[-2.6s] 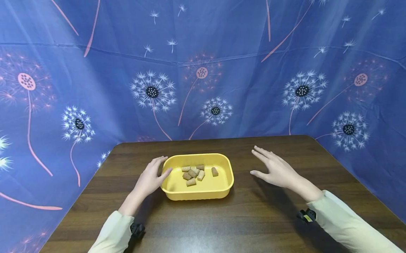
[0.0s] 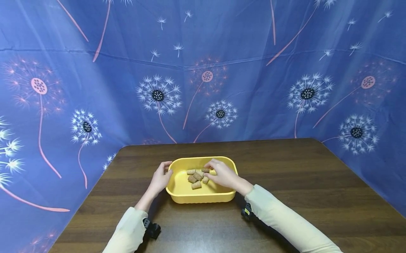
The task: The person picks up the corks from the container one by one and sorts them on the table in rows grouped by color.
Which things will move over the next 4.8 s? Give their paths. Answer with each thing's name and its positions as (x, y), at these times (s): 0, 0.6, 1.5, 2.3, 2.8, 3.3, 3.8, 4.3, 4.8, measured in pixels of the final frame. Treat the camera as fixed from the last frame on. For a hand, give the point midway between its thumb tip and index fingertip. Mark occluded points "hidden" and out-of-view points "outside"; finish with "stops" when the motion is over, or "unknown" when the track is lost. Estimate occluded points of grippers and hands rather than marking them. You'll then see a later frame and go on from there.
light tan cork: (206, 180) (206, 180) (208, 179) (207, 178) (206, 175) (209, 170) (214, 164) (223, 159) (234, 157)
right hand: (208, 173) (207, 179) (209, 182) (209, 181) (208, 178) (211, 173) (218, 166) (227, 161) (238, 158)

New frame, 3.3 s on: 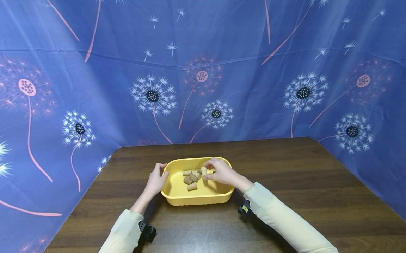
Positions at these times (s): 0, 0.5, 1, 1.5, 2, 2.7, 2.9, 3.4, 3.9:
light tan cork: (204, 171) (210, 165) (218, 160) (230, 157) (236, 160) (240, 169) stops
right hand: (207, 174) (213, 167) (222, 162) (234, 159) (240, 162) (244, 170) (244, 172) stops

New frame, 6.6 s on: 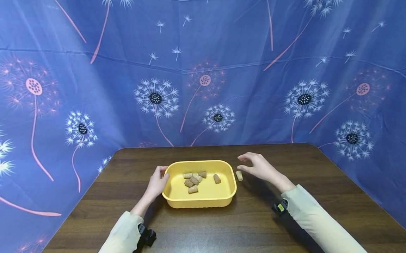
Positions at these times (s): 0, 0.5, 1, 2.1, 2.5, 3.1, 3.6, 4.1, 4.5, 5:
right hand: (242, 164) (230, 164) (221, 169) (200, 181) (195, 184) (196, 186) (196, 190) (198, 193) (201, 188) (200, 193)

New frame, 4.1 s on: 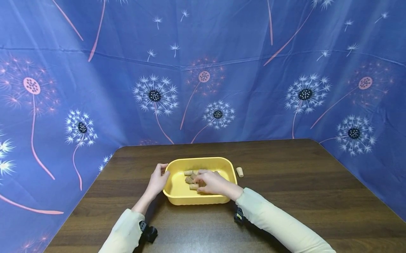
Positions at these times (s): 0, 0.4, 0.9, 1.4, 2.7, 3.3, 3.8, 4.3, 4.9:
light tan cork: (194, 187) (198, 188) (197, 186) (198, 186) (196, 184) (202, 183) (207, 180) (214, 173) (223, 167)
right hand: (198, 190) (202, 185) (200, 190) (201, 191) (197, 189) (203, 186) (210, 182) (216, 176) (226, 170)

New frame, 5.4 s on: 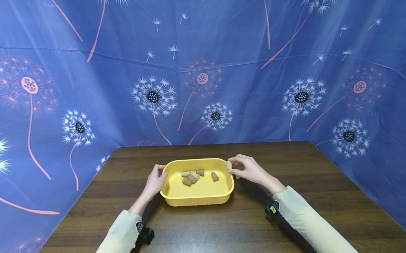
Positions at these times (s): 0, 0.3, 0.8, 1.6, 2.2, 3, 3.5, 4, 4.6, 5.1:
light tan cork: (229, 165) (234, 166) (241, 169) (246, 171) stops
right hand: (232, 168) (237, 168) (245, 170) (250, 173) (252, 175) (251, 175) (252, 174) (252, 167) (243, 162) (231, 163)

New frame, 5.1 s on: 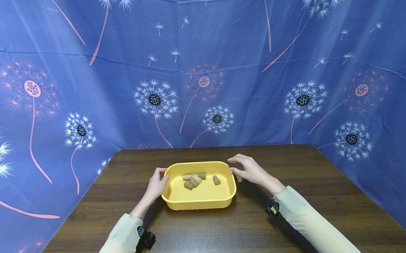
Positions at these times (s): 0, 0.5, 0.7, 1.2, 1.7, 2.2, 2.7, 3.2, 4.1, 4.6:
right hand: (233, 166) (219, 170) (215, 172) (204, 175) (201, 178) (200, 182) (200, 185) (202, 188) (204, 190) (205, 189)

